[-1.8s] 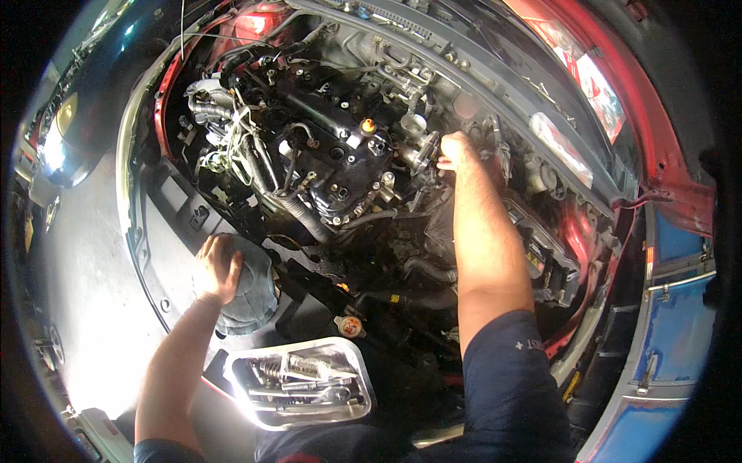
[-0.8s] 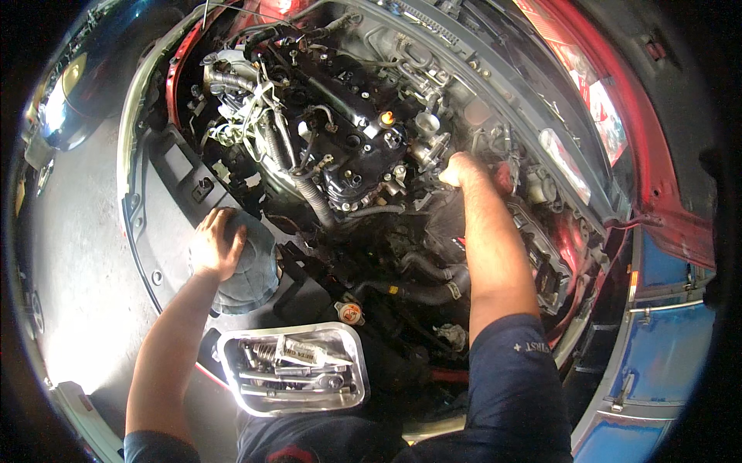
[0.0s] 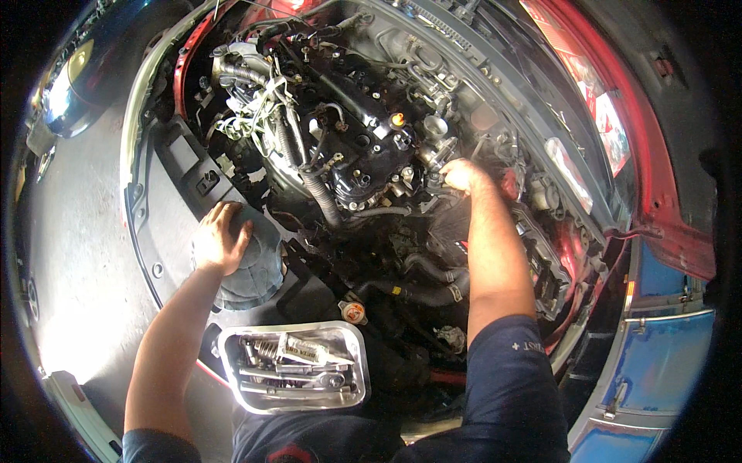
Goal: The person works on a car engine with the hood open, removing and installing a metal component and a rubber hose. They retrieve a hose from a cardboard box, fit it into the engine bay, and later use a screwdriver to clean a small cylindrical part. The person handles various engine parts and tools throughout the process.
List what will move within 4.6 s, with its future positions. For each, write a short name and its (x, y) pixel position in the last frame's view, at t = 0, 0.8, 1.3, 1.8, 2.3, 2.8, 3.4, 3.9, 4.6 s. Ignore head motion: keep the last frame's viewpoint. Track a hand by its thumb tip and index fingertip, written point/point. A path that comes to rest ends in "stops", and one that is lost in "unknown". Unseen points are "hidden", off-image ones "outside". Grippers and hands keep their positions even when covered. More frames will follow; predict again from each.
black valve with metal bracket and hose: (438, 176) (460, 164) (472, 152) (467, 154) (455, 175) (451, 174) (456, 175) stops
right hand: (451, 184)/(440, 177) (455, 183)/(471, 166) (466, 163)/(484, 147) (465, 163)/(474, 150) (456, 186)/(468, 180) (457, 185)/(467, 179) (462, 172)/(468, 169) (463, 160)/(469, 156) (462, 161)/(465, 156)

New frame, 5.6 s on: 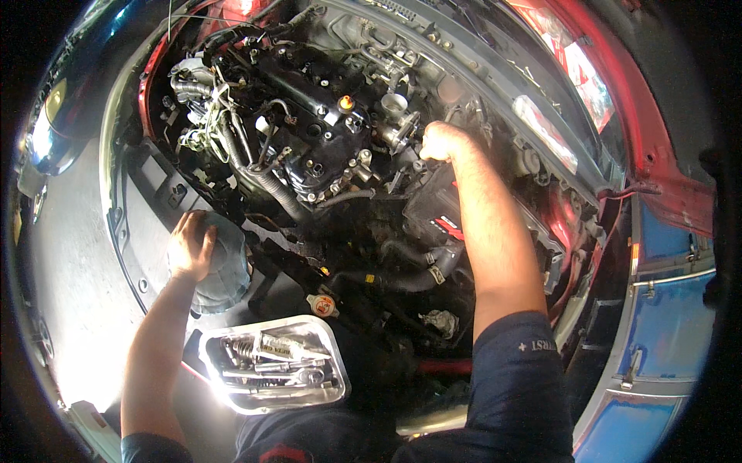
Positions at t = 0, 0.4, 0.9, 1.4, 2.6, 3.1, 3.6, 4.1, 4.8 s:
silver metal throttle body: (394, 111) (394, 111) (394, 111) (394, 111) (394, 111) (394, 111) (394, 111) (394, 111) (412, 117)
black valve with metal bracket and hose: (417, 148) (416, 134) hidden hidden hidden hidden hidden (435, 150) (435, 150)
left hand: (211, 229)/(202, 214) (212, 228)/(204, 212) (222, 224)/(210, 211) (154, 238)/(163, 222) unknown
right hand: (424, 155)/(429, 150) (420, 139)/(430, 134) (417, 314)/(421, 300) (301, 448)/(300, 438) (216, 446)/(221, 452) (148, 443)/(154, 449) (290, 190)/(311, 187) (353, 129)/(378, 142) (349, 124)/(377, 134)

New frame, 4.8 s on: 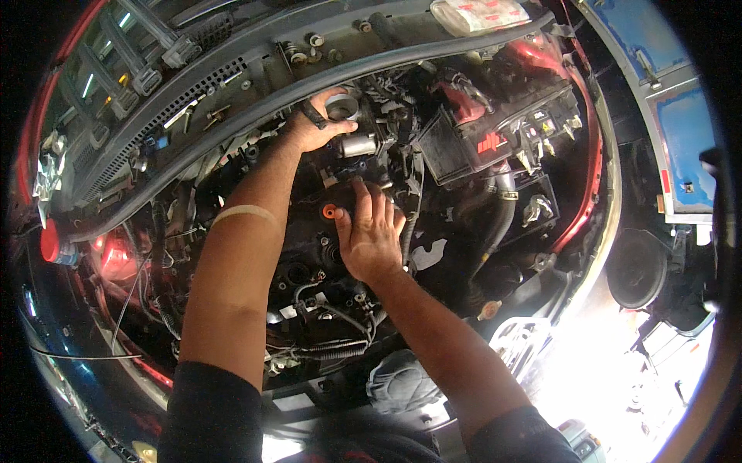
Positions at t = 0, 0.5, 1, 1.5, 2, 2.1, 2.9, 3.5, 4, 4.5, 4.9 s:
silver metal throttle body: (348, 120) (346, 137) (357, 133) (348, 144) (350, 144) (351, 145) (351, 145) (350, 145) (353, 145) stops
black valve with metal bracket and hose: (397, 113) (397, 113) (417, 126) (400, 130) (400, 109) (403, 108) (404, 118) (386, 137) stops
left hand: (353, 128)/(342, 97) (354, 149)/(336, 113) (350, 131)/(329, 108) (348, 125)/(317, 112) (329, 119)/(318, 119) (330, 119)/(321, 120) (348, 150)/(327, 116) (339, 135)/(331, 109) (353, 170)/(329, 108) (357, 166)/(332, 110) (356, 163)/(329, 105)
right hand: (340, 210)/(363, 181) (376, 172)/(386, 174) (401, 144)/(405, 146) (371, 155)/(387, 142) (396, 114)/(376, 121) (399, 117)/(378, 120) (418, 122)/(381, 121) (388, 343)/(398, 329) (381, 348)/(391, 339) (385, 345)/(391, 332) (390, 343)/(393, 332)

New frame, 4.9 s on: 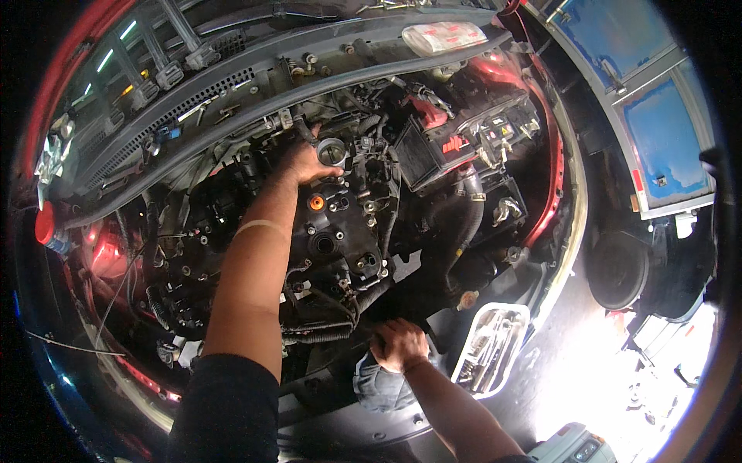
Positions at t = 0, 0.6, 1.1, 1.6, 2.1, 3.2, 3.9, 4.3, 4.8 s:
black valve with metal bracket and hose: (364, 147) (364, 147) (364, 147) (364, 147) (364, 147) (364, 147) (371, 143) (372, 143) (407, 151)
right hand: (374, 341)/(376, 331) (375, 341)/(377, 332) (373, 340)/(377, 332) (374, 340)/(378, 332) (374, 341)/(380, 335) (367, 342)/(374, 334) (372, 156)/(384, 133) (362, 168)/(371, 138) (400, 156)/(405, 142)

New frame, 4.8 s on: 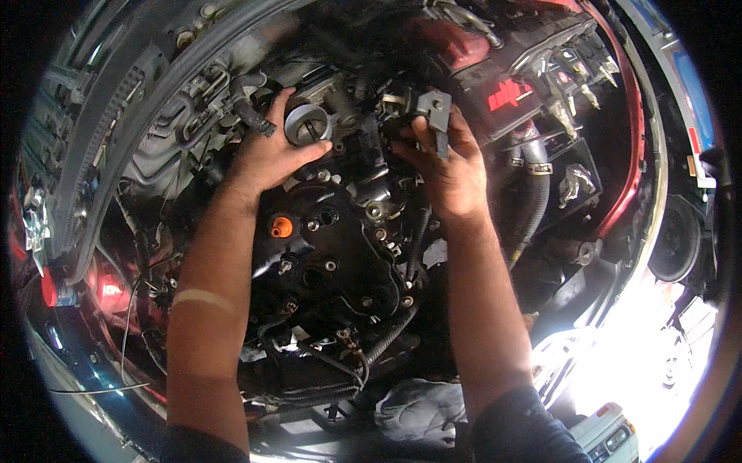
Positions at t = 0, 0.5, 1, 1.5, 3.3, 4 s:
silver metal throttle body: (314, 123) (315, 120) (314, 120) (313, 120) (347, 109) (348, 100)
black valve with metal bracket and hose: (429, 110) (433, 120) (430, 118) (433, 117) (465, 105) (457, 107)
left hand: (325, 149)/(288, 89) (325, 133)/(287, 91) (322, 137)/(282, 94) (324, 142)/(287, 90) (336, 100)/(320, 77) (320, 79)/(318, 67)
right hand: (416, 121)/(424, 95) (421, 134)/(428, 115) (422, 130)/(424, 116) (424, 127)/(426, 117) (472, 130)/(454, 114) (456, 126)/(447, 121)

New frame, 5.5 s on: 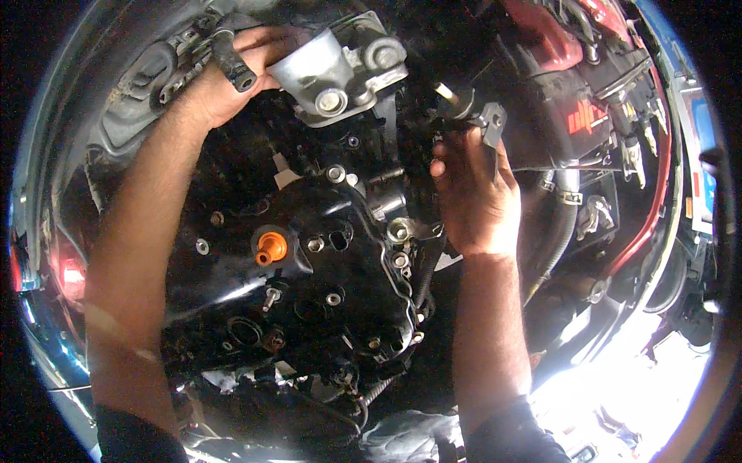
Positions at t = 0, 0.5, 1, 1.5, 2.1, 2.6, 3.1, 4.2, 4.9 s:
silver metal throttle body: (336, 72) (318, 96) (334, 100) (304, 52) (301, 52) (303, 57) (297, 62) (324, 95) (331, 98)
black valve with metal bracket and hose: (485, 118) (483, 117) (482, 118) (477, 114) (478, 113) (485, 117) (474, 115) (465, 119) (475, 125)
left hand: (282, 43)/(302, 34) (305, 68)/(309, 44) (326, 129)/(327, 49) (284, 24)/(287, 34) (283, 31)/(280, 36) (288, 43)/(292, 38) (285, 49)/(290, 38) (322, 95)/(316, 41) (328, 110)/(317, 39)
right hand: (479, 133)/(471, 121) (473, 132)/(472, 115) (470, 131)/(469, 114) (470, 130)/(463, 110) (474, 131)/(465, 106) (483, 134)/(464, 105) (476, 117)/(453, 103) (471, 125)/(449, 103) (473, 134)/(454, 108)

